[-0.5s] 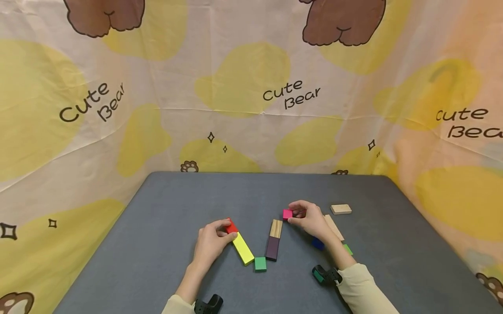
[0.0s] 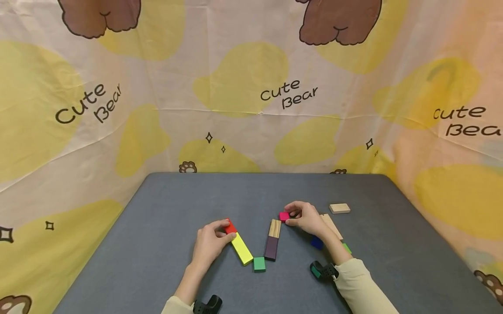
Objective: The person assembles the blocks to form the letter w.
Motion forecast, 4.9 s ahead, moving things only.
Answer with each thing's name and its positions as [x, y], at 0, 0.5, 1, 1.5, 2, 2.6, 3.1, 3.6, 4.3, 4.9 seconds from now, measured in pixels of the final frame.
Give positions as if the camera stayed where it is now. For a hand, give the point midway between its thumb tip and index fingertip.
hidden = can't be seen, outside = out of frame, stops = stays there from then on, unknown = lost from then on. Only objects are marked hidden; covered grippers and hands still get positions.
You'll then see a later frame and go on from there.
right hand: [282, 216] [283, 217] [284, 218] [291, 220] [313, 225] [318, 229] [319, 229] [316, 230] [313, 237] [312, 239]

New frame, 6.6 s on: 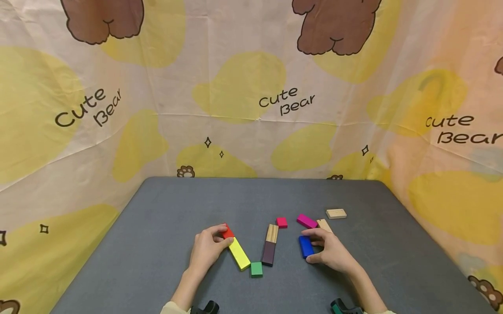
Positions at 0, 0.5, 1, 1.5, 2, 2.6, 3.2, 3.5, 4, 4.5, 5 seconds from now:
blue rectangular block: [307, 247] [302, 241] [298, 233] stops
right hand: [301, 247] [297, 240] [294, 234] [293, 233] [293, 232] [293, 233] [292, 233] [292, 233] [293, 232] [293, 231] [301, 220]

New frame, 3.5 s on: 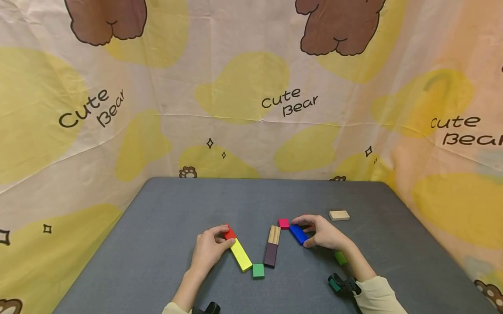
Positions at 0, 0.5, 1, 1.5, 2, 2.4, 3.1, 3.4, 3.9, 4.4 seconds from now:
right hand: [295, 235] [296, 234] [295, 233] [304, 222] [327, 228] [321, 225] [311, 218] [308, 221] stops

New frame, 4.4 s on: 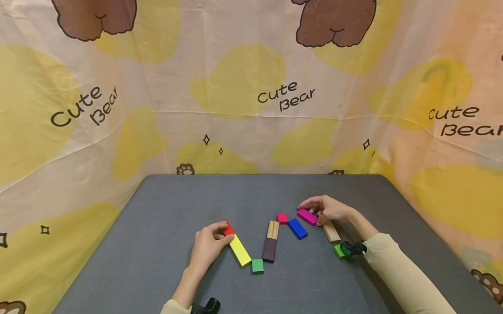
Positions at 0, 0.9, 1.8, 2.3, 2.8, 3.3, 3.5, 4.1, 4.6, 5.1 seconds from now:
magenta rectangular block: [307, 216] [308, 217] [309, 214] [311, 211] [314, 216] [315, 230] [315, 233] [319, 244] [316, 246] [314, 245]
right hand: [305, 216] [306, 217] [307, 214] [310, 211] [313, 215] [313, 229] [312, 234] [317, 243] [314, 243] [312, 241]

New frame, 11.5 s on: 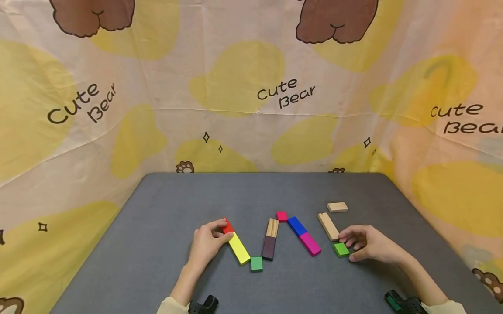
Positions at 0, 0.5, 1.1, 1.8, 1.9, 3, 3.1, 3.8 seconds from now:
lime green square block: [341, 249] [341, 251] [336, 255] [332, 255] stops
right hand: [342, 249] [339, 250] [334, 253] [329, 253] stops

